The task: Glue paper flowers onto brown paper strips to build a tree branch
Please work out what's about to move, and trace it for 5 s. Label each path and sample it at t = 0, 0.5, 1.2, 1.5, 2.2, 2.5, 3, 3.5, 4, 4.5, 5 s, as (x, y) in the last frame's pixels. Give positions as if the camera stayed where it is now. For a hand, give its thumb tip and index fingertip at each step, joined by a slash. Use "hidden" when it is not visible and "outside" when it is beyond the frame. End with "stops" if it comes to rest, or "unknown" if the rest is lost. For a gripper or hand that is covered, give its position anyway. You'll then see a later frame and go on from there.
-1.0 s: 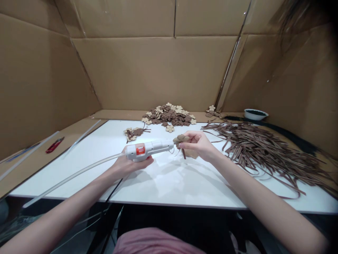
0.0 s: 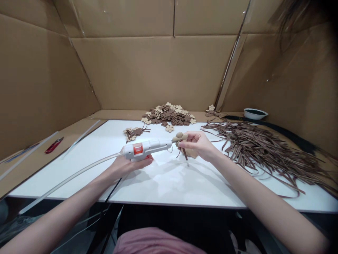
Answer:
white hot glue gun: (143, 148) (142, 148) (144, 145) (154, 152) (155, 154) stops
paper branch with cream flowers: (180, 140) (179, 140) (196, 138) (206, 134) (203, 136) (202, 136) (199, 139) (186, 137) (169, 134) stops
left hand: (151, 159)/(149, 159) (151, 160)/(151, 158) (151, 157)/(151, 154) (156, 164)/(154, 160) (151, 165)/(153, 159) (140, 161)/(148, 149) (166, 147)/(165, 145) (170, 137)/(169, 133) (169, 136)/(166, 134) (171, 138)/(168, 137) (172, 139)/(170, 130)
right hand: (178, 146)/(179, 143) (178, 147)/(180, 146) (196, 141)/(197, 141) (206, 138)/(206, 138) (203, 141)/(202, 140) (202, 141)/(203, 141) (200, 143)/(200, 143) (185, 140)/(190, 140) (168, 141)/(173, 138) (170, 142)/(170, 132) (171, 143)/(172, 129)

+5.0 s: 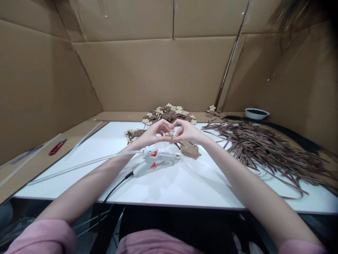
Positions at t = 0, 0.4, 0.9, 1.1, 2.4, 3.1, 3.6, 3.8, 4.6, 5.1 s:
left hand: (172, 140)/(171, 131) (171, 141)/(169, 130) (170, 141)/(168, 130) (170, 142)/(168, 130) (172, 143)/(166, 133) (171, 142)/(166, 132) (169, 142)/(162, 134) (169, 142)/(162, 135) (168, 140)/(168, 139) (167, 140)/(164, 140)
right hand: (172, 144)/(173, 130) (173, 147)/(174, 134) (172, 148)/(174, 137) (172, 148)/(174, 138) (172, 148)/(169, 136) (168, 147)/(171, 133) (165, 146)/(170, 134) (164, 147)/(170, 135) (168, 146)/(173, 133) (169, 146)/(173, 134)

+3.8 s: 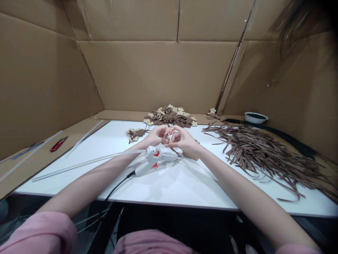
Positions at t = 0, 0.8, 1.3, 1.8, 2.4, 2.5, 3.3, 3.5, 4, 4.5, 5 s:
left hand: (171, 143)/(164, 135) (170, 141)/(170, 140) (169, 140)/(166, 140) (168, 139)/(165, 139) (167, 138)/(164, 137) (167, 138)/(164, 137) (164, 137)/(161, 135) (161, 133)/(156, 131) (164, 138)/(160, 137) stops
right hand: (166, 147)/(171, 135) (170, 146)/(175, 134) (171, 146)/(175, 135) (171, 144)/(176, 134) (171, 144)/(176, 134) (171, 144)/(176, 134) (172, 144)/(177, 134) (172, 143)/(178, 134) (172, 141)/(173, 135) (172, 141)/(173, 139) (172, 139)/(176, 138)

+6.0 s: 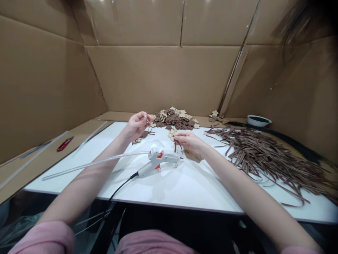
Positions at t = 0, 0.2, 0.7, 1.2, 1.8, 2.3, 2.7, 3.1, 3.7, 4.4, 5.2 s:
paper branch with cream flowers: (173, 137) (172, 138) (173, 138) (174, 139) (174, 139) (174, 139) (178, 134) (200, 126) (206, 124) (155, 138) (155, 138)
small tan paper scrap: hidden hidden hidden hidden hidden hidden (153, 131) (140, 128) (126, 115) (126, 116) hidden
left hand: (150, 122)/(146, 120) (159, 130)/(156, 129) (163, 135)/(160, 135) (161, 133)/(158, 133) (162, 135)/(160, 134) (160, 134)/(159, 132) (154, 131)/(151, 129) (143, 129)/(138, 126) (129, 107)/(124, 113) (130, 110)/(123, 112) (160, 127)/(157, 127)
right hand: (173, 139)/(174, 140) (171, 141)/(172, 141) (172, 141)/(172, 141) (173, 141)/(173, 142) (173, 143)/(171, 144) (173, 144)/(172, 144) (178, 137)/(181, 138) (199, 126)/(202, 126) (206, 123)/(207, 124) (155, 130)/(156, 128) (160, 132)/(161, 131)

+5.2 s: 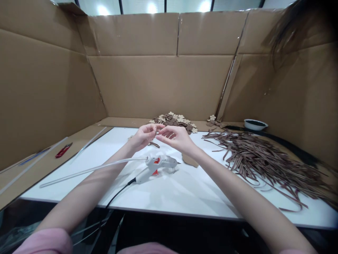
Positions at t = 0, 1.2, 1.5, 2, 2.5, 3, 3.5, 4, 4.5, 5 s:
left hand: (157, 133)/(155, 133) (165, 135)/(163, 136) (164, 132)/(160, 136) (161, 131)/(157, 135) (163, 134)/(158, 137) (164, 135)/(160, 138) (168, 137)/(162, 140) (170, 139)/(164, 143) (170, 139)/(165, 143) (168, 136)/(164, 140)
right hand: (157, 137)/(159, 136) (165, 139)/(165, 144) (164, 140)/(166, 146) (181, 142)/(183, 140) (186, 145)/(189, 142) (185, 146)/(188, 134) (179, 138)/(180, 136) (167, 144)/(170, 142) (168, 142)/(170, 143) (177, 136)/(179, 138)

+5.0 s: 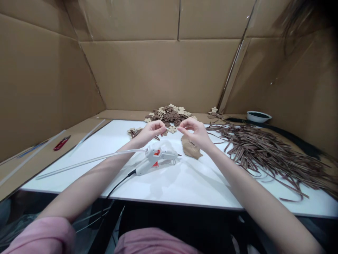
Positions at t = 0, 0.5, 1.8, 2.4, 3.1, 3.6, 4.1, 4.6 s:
paper branch with cream flowers: (155, 138) hidden (139, 131) stops
paper branch with brown flowers: hidden (141, 132) (141, 132) (140, 129) (150, 121) (166, 125) (168, 122) (154, 117)
small tan paper scrap: (165, 133) (170, 146) stops
left hand: (168, 128)/(164, 132) (171, 138)/(169, 141) (146, 124)/(146, 126) (142, 123)/(141, 124) (150, 122)/(148, 121) (166, 125)/(162, 129) (167, 123)/(163, 128) (153, 119)/(151, 119)
right hand: (177, 128)/(180, 130) (189, 136)/(189, 137) (188, 135)/(188, 136) (187, 134)/(188, 135) (186, 133)/(187, 136) (173, 133)/(173, 134) (167, 135)/(170, 139) (188, 131)/(188, 134)

